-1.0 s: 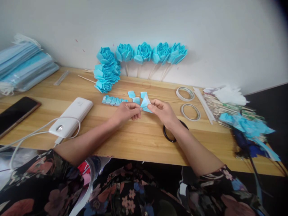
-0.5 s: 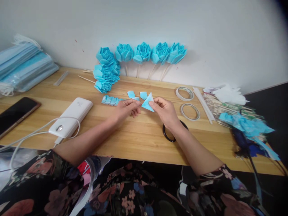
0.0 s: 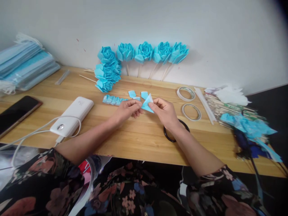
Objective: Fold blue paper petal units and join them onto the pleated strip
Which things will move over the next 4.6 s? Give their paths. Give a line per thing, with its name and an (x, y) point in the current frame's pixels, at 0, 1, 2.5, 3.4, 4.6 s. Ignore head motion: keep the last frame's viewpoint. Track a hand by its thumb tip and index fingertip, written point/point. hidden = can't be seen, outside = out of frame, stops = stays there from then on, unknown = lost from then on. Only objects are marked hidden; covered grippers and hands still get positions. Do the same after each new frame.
blue folded paper petal: (148, 104) (145, 106) (147, 103) (148, 102) (155, 97)
left hand: (144, 105)/(142, 110) (146, 109)/(139, 113) (143, 104)/(140, 109) (141, 98)/(141, 105) (143, 98)/(142, 106)
right hand: (148, 104)/(150, 108) (153, 99)/(150, 107) (149, 104)/(152, 109) (150, 103)/(152, 107) (157, 97)/(157, 101)

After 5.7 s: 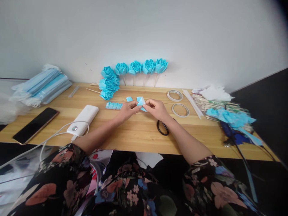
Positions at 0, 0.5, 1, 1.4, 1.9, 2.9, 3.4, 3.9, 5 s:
blue folded paper petal: (142, 104) (145, 100) (144, 103) (145, 103) (148, 109) (142, 100) (143, 101) (143, 101) (144, 107)
left hand: (143, 107)/(139, 110) (147, 102)/(143, 106) (147, 104)/(142, 107) (147, 104)/(144, 109) (150, 110)/(144, 113) (143, 102)/(139, 109) (144, 103)/(138, 110) (144, 104)/(140, 110) (146, 108)/(141, 112)
right hand: (143, 106)/(146, 109) (146, 102)/(148, 105) (144, 105)/(147, 107) (145, 105)/(148, 107) (148, 100)/(149, 103) (144, 105)/(144, 106) (145, 105)/(146, 104) (145, 105)/(143, 102) (145, 105)/(144, 105)

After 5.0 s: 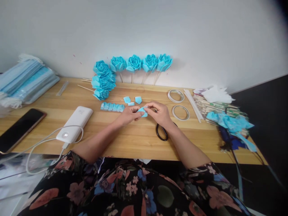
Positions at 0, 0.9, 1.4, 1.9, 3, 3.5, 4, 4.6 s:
left hand: (145, 113)/(139, 116) (146, 110)/(141, 114) (144, 109)/(139, 113) (144, 109)/(138, 114) (143, 106)/(140, 110) (144, 107)/(140, 112) (145, 109)/(140, 111) (142, 108)/(139, 110)
right hand: (145, 109)/(143, 109) (148, 107)/(140, 109) (148, 103)/(144, 108) (143, 109)/(143, 110) (142, 110)/(143, 113) (145, 108)/(145, 110) (144, 107)/(145, 111) (153, 99)/(149, 102)

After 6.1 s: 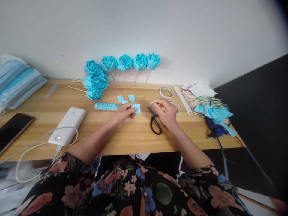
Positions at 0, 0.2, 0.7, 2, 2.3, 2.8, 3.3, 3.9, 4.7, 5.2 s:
right hand: (154, 104)/(151, 104) (145, 104)/(141, 104) (142, 108)/(137, 108) (142, 108)/(137, 108) (141, 110)/(137, 102) (141, 109)/(138, 100) (143, 107)/(140, 100) (156, 104)/(153, 100) (151, 107)/(150, 109) (150, 101)/(147, 102)

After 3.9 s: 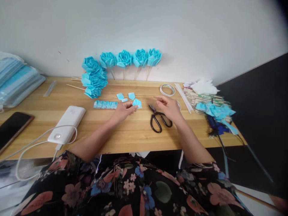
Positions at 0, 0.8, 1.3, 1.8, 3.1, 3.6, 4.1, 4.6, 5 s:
blue folded paper petal: (137, 104) (138, 105) (138, 104) (138, 106) (137, 106) (139, 106) (141, 105) (141, 108) (142, 111)
right hand: (156, 102)/(153, 97) (151, 105)/(151, 107) (150, 99)/(147, 100) (145, 105)/(141, 106) (144, 106)/(137, 106) (144, 104)/(139, 98) (143, 105)/(140, 98) (142, 105)/(140, 97) (141, 107)/(138, 98)

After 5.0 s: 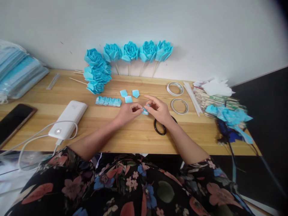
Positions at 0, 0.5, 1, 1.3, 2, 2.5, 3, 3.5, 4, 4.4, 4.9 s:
blue folded paper petal: (145, 110) (143, 103) (143, 103) (144, 105) (147, 109) (145, 105) (145, 104) (144, 105) (149, 100) (149, 99) (139, 101)
left hand: (143, 110)/(142, 112) (140, 104)/(138, 108) (140, 106)/(137, 109) (141, 107)/(138, 110) (144, 111)/(141, 114) (142, 107)/(139, 110) (143, 107)/(141, 108) (143, 107)/(139, 109) (134, 98)/(133, 100) (121, 88)/(121, 89) (121, 88)/(122, 89)
right hand: (145, 107)/(143, 96) (146, 106)/(143, 95) (147, 105)/(143, 95) (147, 105)/(144, 94) (145, 107)/(142, 100) (145, 107)/(142, 98) (145, 106)/(143, 97) (146, 105)/(143, 100) (150, 100)/(151, 99) (151, 99)/(153, 97) (148, 103)/(145, 94)

